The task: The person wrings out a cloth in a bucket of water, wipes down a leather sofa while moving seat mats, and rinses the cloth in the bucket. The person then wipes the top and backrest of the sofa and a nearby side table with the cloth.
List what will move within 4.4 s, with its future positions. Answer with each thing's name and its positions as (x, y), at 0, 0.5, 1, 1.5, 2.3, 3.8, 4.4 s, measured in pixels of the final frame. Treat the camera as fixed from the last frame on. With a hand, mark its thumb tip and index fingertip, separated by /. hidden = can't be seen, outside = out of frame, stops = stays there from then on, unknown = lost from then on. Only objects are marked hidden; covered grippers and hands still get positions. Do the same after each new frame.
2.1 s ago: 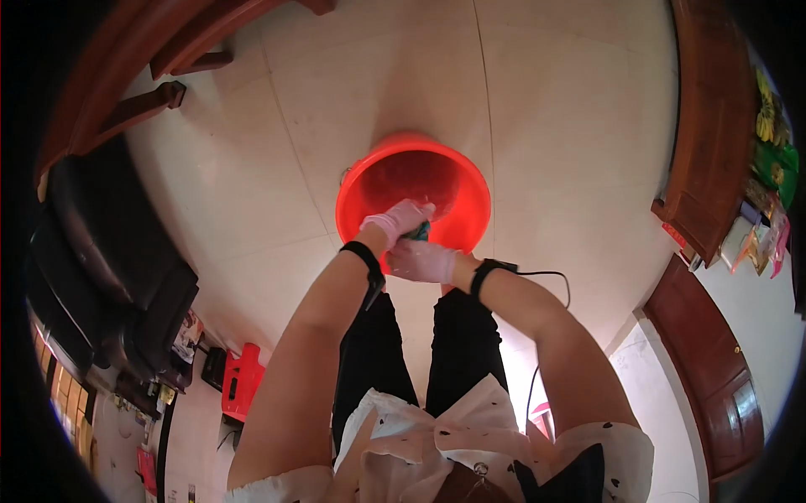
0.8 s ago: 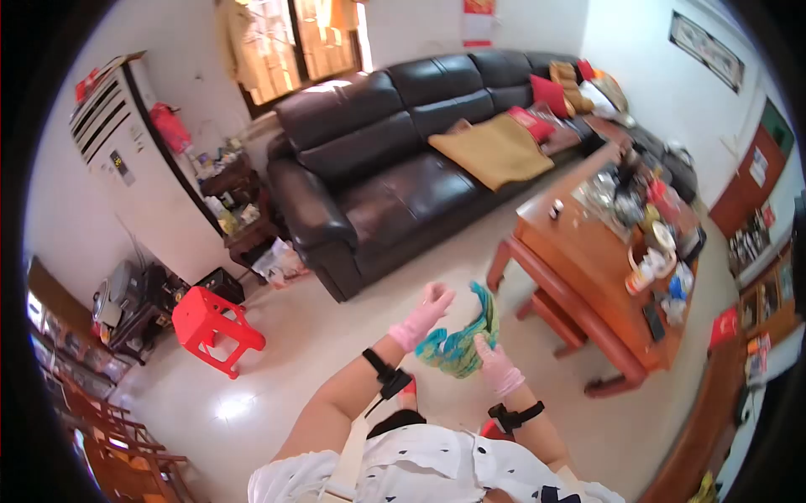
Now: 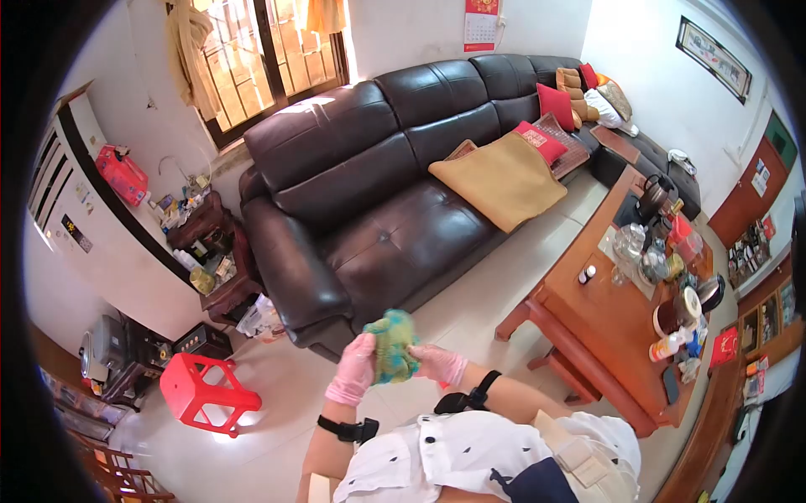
blue-green cleaning cloth: (393, 346) (398, 270) (387, 240) (390, 210) (370, 212) (328, 265) (394, 212)
left hand: (368, 332)/(384, 328) (354, 262)/(362, 263) (354, 220)/(357, 227) (394, 218)/(388, 221) (440, 392)/(448, 395) (445, 396)/(453, 397) (438, 406)/(444, 408)
right hand: (409, 342)/(395, 346) (425, 250)/(403, 252) (426, 238)/(420, 235) (391, 197)/(377, 202) (374, 219)/(372, 214) (328, 270)/(327, 273) (390, 221)/(392, 219)

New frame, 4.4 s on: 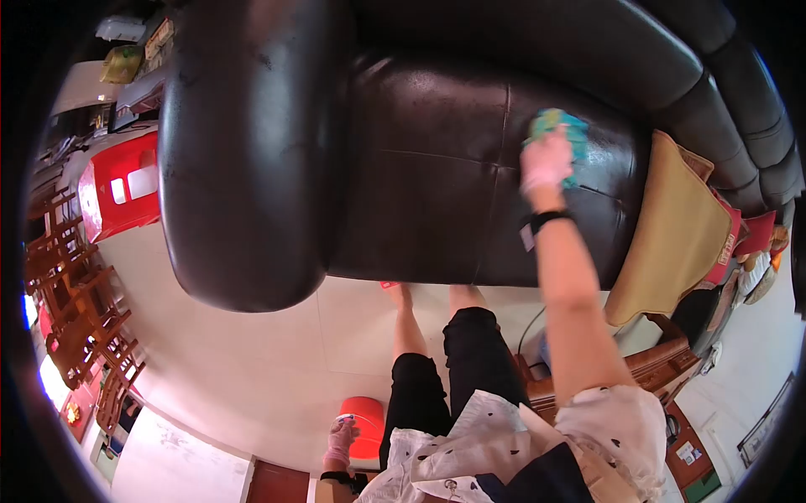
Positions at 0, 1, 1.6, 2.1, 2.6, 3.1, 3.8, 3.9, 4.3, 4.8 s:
blue-green cleaning cloth: (559, 135) (344, 265) (586, 265) (621, 121) (477, 147) (429, 17) (495, 73) (417, 53) (365, 53) (393, 182)
left hand: (350, 417)/(354, 418) (322, 404)/(326, 404) (324, 394)/(329, 395) (341, 395)/(346, 395) (371, 380)/(377, 380) (354, 390)/(359, 390) (355, 401)/(361, 401) (352, 400)/(358, 401) (351, 409)/(357, 409) (331, 392)/(338, 390)
right hand: (538, 141)/(544, 136) (350, 289)/(345, 276) (562, 262)/(566, 258) (625, 136)/(630, 135) (489, 152)/(477, 142) (449, 62)/(437, 42) (473, 86)/(479, 87) (399, 58)/(402, 59) (373, 66)/(380, 51) (380, 132)/(364, 128)

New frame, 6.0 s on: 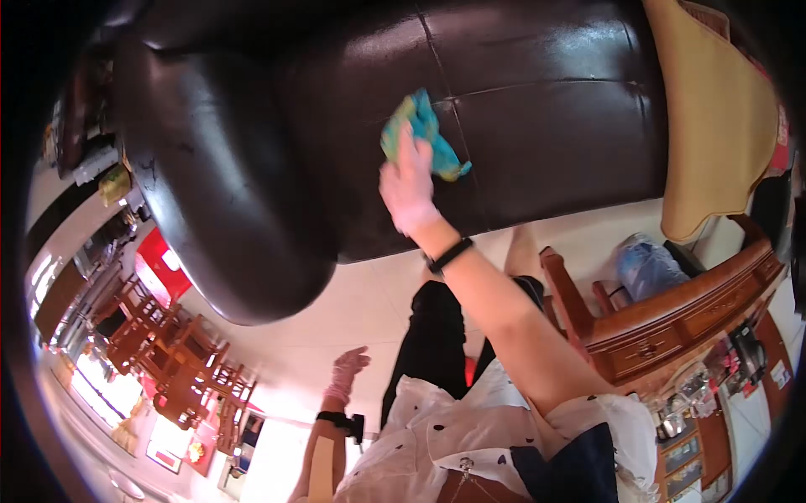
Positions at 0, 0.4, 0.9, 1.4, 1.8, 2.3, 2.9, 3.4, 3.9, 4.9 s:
blue-green cleaning cloth: (424, 132) (402, 326) (173, 65) (140, 245) (261, 347) (175, 216) (425, 175) (407, 86) (614, 249) (627, 207)
left hand: (357, 348)/(365, 346) (371, 358)/(378, 355) (368, 380)/(377, 378) (371, 368)/(380, 363) (413, 382)/(417, 375) (419, 378)/(425, 374) (382, 362)/(386, 361) (390, 336)/(395, 335) (368, 309)/(373, 307) (343, 310)/(346, 311)
right hand: (392, 165)/(405, 124) (382, 304)/(377, 296) (208, 74)/(181, 60) (143, 198)/(119, 205) (276, 345)/(268, 341) (214, 226)/(193, 224) (476, 170)/(460, 155) (447, 97)/(445, 87) (615, 248)/(616, 247) (616, 205)/(611, 200)

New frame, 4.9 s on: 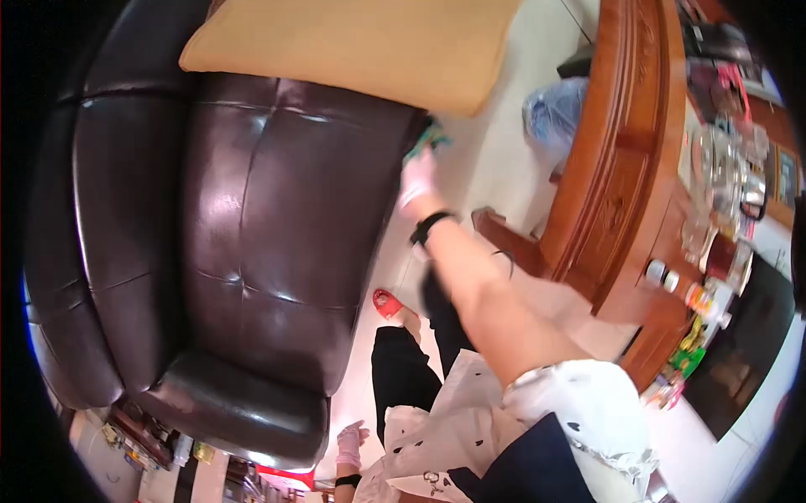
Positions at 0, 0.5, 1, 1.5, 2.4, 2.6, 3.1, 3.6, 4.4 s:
blue-green cleaning cloth: (431, 138) (434, 239) (339, 320) (380, 206) (348, 358) (382, 273) (340, 383) (384, 275) (361, 275)
left hand: (355, 420)/(361, 417) (298, 413)/(297, 408) (284, 422)/(268, 408) (292, 413)/(261, 407) (285, 432)/(255, 437) (282, 432)/(252, 437) (278, 433)/(248, 436) (283, 434)/(256, 437) (276, 433)/(249, 436)
right hand: (414, 157)/(417, 153) (438, 229)/(431, 228) (337, 310)/(335, 301) (368, 242)/(366, 230) (355, 337)/(346, 337) (373, 297)/(373, 283) (341, 376)/(336, 374) (375, 286)/(374, 278) (358, 309)/(358, 301)

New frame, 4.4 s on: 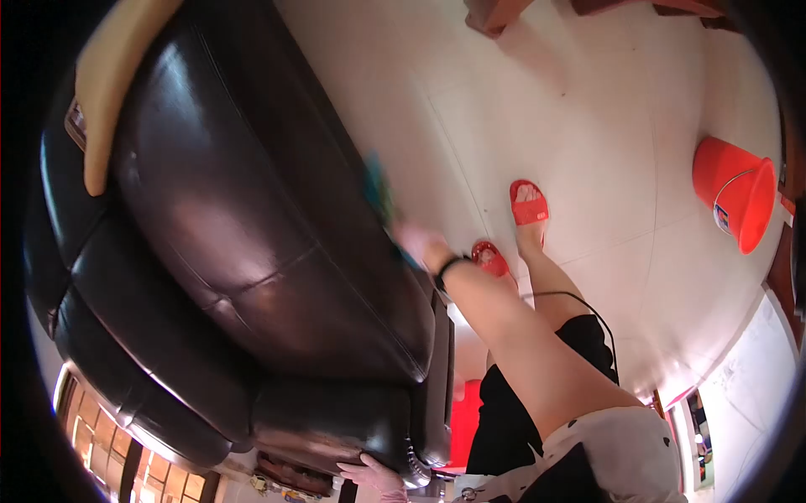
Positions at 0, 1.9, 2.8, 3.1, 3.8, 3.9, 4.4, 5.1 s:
blue-green cleaning cloth: (379, 195) outside hidden hidden outside outside hidden hidden
bamboo seat mat with tan backing: (111, 69) (111, 69) hidden hidden hidden hidden (98, 90) (100, 92)
left hand: (363, 450)/(337, 460) (183, 114)/(190, 121) unknown
right hand: (405, 242)/(402, 232) outside unknown

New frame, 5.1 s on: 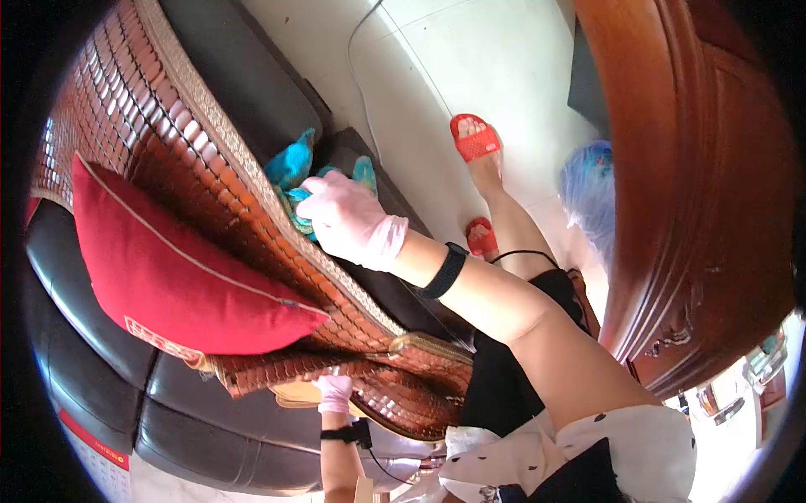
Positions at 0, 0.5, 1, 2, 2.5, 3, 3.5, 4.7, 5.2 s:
blue-green cleaning cloth: (302, 176) (423, 232) (443, 313) (373, 174) hidden hidden (278, 21) outside outside
bamboo seat mat with tan backing: (338, 380) (336, 364) (334, 350) (332, 377) (328, 396) (122, 377) hidden hidden hidden
left hand: (345, 375)/(343, 377) (342, 366)/(339, 365) (345, 352)/(338, 351) (371, 375)/(363, 379) (385, 374)/(384, 372) (111, 249)/(135, 270) unknown
right hand: (316, 213)/(306, 214) (426, 193)/(416, 213) (467, 345)/(462, 335) (375, 156)/(365, 154) outside unknown

